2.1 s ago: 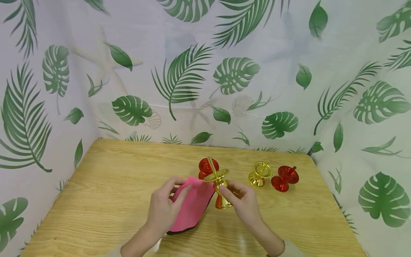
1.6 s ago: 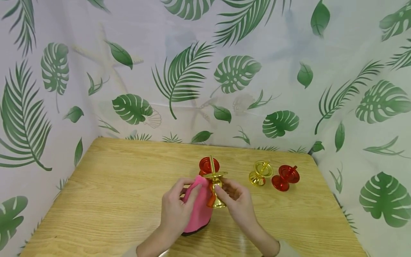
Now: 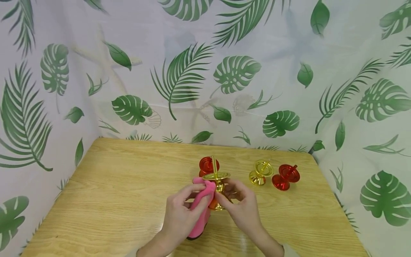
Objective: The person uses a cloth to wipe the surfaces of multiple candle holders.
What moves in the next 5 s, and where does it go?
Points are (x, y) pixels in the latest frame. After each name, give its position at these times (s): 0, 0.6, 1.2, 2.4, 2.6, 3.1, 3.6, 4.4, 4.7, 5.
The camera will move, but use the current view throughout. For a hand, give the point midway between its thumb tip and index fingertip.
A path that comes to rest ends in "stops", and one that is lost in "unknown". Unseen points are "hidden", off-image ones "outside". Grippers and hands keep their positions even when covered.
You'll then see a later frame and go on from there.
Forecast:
pink cloth: (202, 206) (204, 212) (205, 212) (204, 212) (205, 213) (202, 209) (201, 211) (206, 214) (205, 213) (204, 210)

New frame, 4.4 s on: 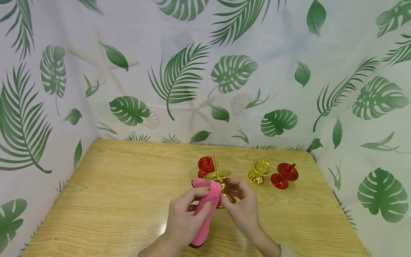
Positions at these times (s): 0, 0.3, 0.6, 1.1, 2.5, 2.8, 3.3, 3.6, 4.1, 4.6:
pink cloth: (204, 211) (204, 210) (203, 207) (202, 208) (200, 207) (199, 207) (199, 207) (198, 208) (180, 200) (167, 194)
gold candle holder: (222, 186) (221, 187) (222, 189) (221, 191) (221, 190) (221, 191) (222, 193) (226, 191) (235, 176) (233, 170)
left hand: (219, 191) (218, 191) (216, 189) (214, 188) (213, 190) (213, 192) (214, 193) (206, 190) (185, 180) (172, 175)
right hand: (226, 182) (226, 183) (226, 185) (227, 186) (226, 181) (226, 178) (227, 179) (232, 177) (241, 168) (239, 161)

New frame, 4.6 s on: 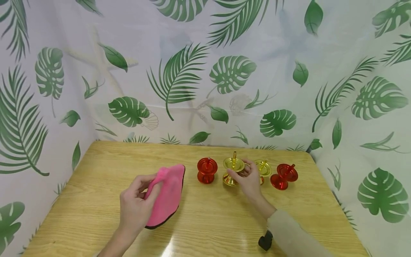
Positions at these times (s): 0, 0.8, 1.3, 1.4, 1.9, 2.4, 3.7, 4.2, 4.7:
pink cloth: (166, 196) (165, 197) (165, 198) (164, 198) (164, 200) (165, 201) (166, 202) (168, 201) (175, 202)
gold candle holder: (261, 171) (261, 171) (261, 171) (261, 171) (261, 171) (260, 172) (261, 174) (257, 180) (245, 188)
left hand: (171, 176) (170, 177) (170, 177) (169, 178) (170, 179) (171, 180) (172, 182) (175, 181) (181, 182)
right hand: (239, 162) (236, 162) (239, 165) (241, 168) (259, 176) (264, 169) (263, 166) (259, 171) (244, 181)

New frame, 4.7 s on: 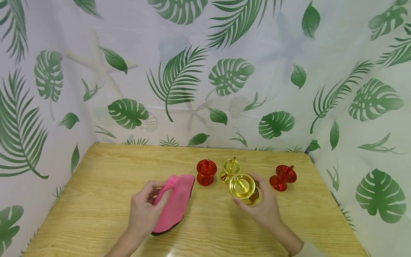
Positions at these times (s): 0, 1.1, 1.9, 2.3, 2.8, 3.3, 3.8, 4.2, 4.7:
pink cloth: (175, 203) (194, 201) (198, 203) (188, 215) (191, 214) (189, 220) (201, 204) (198, 204) (195, 207)
gold candle holder: (245, 189) (220, 205) (218, 208) (220, 205) (219, 207) (217, 209) (219, 206) stops
left hand: (181, 183) (209, 195) (211, 205) (204, 202) (207, 203) (214, 198) (215, 203) (210, 205) (206, 202)
right hand: (244, 182) (219, 198) (215, 202) (219, 199) (217, 201) (214, 200) (216, 200) stops

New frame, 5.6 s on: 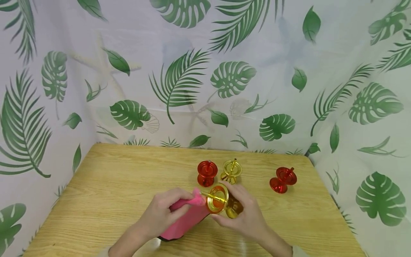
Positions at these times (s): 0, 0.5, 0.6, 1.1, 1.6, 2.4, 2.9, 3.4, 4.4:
pink cloth: (185, 216) (193, 212) (193, 212) (194, 221) (191, 218) (192, 221) (194, 227) (190, 224) (191, 220)
left hand: (201, 198) (214, 201) (216, 200) (218, 201) (212, 201) (212, 200) (215, 200) (209, 201) (211, 199)

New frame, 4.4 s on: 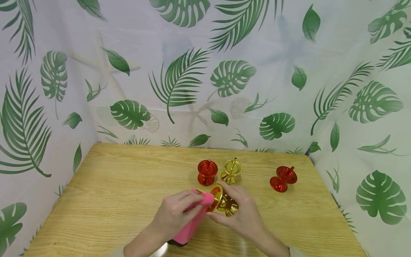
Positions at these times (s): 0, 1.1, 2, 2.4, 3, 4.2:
left hand: (211, 198) (204, 190) (214, 195) (215, 196) (210, 195) (214, 194)
right hand: (217, 191) (226, 186) (225, 184) stops

